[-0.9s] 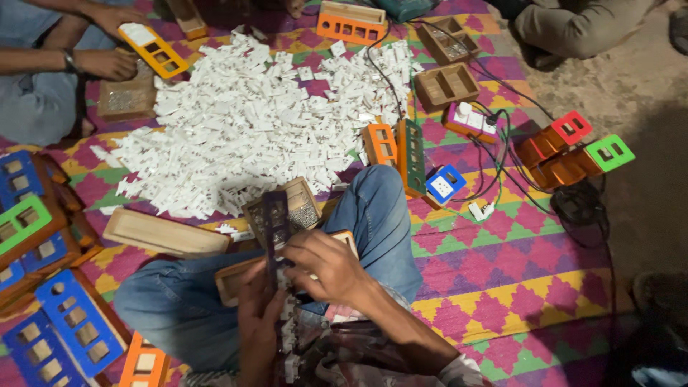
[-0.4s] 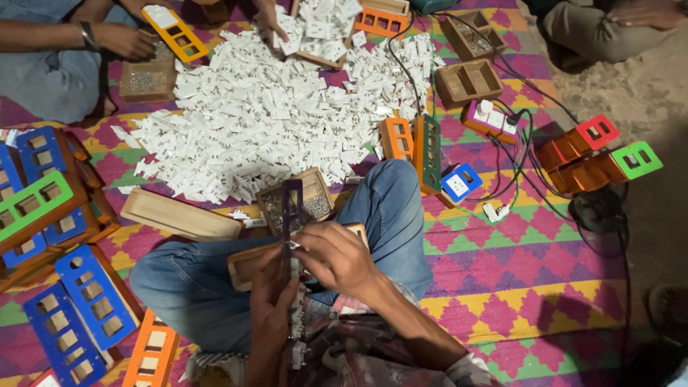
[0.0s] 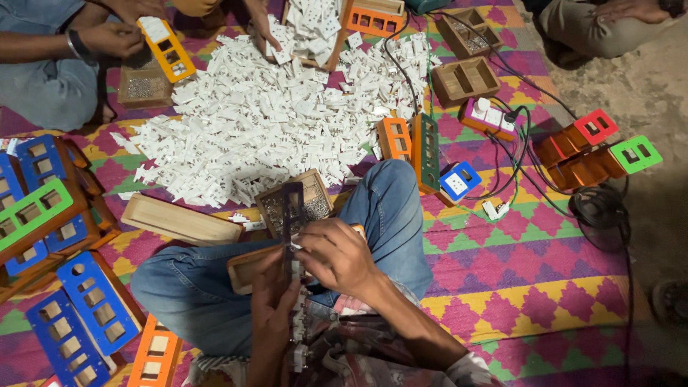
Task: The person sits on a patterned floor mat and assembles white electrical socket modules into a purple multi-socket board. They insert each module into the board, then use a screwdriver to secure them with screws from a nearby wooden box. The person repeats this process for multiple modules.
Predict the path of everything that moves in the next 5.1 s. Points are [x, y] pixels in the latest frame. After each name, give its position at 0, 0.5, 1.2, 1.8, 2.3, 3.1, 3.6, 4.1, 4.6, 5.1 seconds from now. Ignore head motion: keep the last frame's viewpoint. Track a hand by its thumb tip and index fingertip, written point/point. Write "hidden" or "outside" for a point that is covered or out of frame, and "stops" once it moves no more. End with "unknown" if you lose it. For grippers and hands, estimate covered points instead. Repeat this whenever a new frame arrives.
purple multi-socket board: [292, 269] [291, 269] [292, 270] [292, 270] [293, 269] [297, 257] [290, 241] [290, 244] [291, 252] [289, 258]
left hand: [296, 284]/[281, 252] [294, 285]/[280, 254] [295, 286]/[280, 255] [297, 287]/[282, 255] [300, 287]/[284, 254] [302, 276]/[284, 242] [302, 261]/[279, 223] [302, 266]/[279, 227] [301, 271]/[285, 237] [299, 279]/[283, 241]
right hand: [299, 255]/[301, 242] [299, 261]/[300, 244] [302, 262]/[302, 244] [304, 262]/[302, 246] [299, 255]/[304, 246] [303, 239]/[303, 223] [296, 225]/[299, 216] [296, 228]/[303, 213] [295, 235]/[299, 225] [296, 240]/[300, 228]

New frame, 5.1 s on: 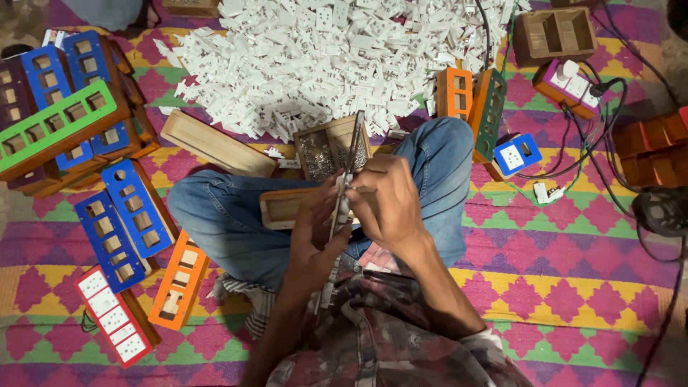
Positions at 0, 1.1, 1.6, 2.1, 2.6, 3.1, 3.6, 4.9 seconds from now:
purple multi-socket board: [341, 207] [334, 178] [348, 164] [347, 169] [340, 189] [339, 205] [332, 214] [333, 211]
left hand: [346, 231]/[336, 189] [370, 209]/[361, 170] [370, 200]/[360, 164] unknown
right hand: [350, 190]/[357, 178] [352, 207]/[355, 195] [365, 207]/[357, 195] [364, 208]/[357, 200] [362, 215]/[363, 209] [354, 209]/[354, 199] [346, 198]/[350, 187] [351, 191]/[351, 183]

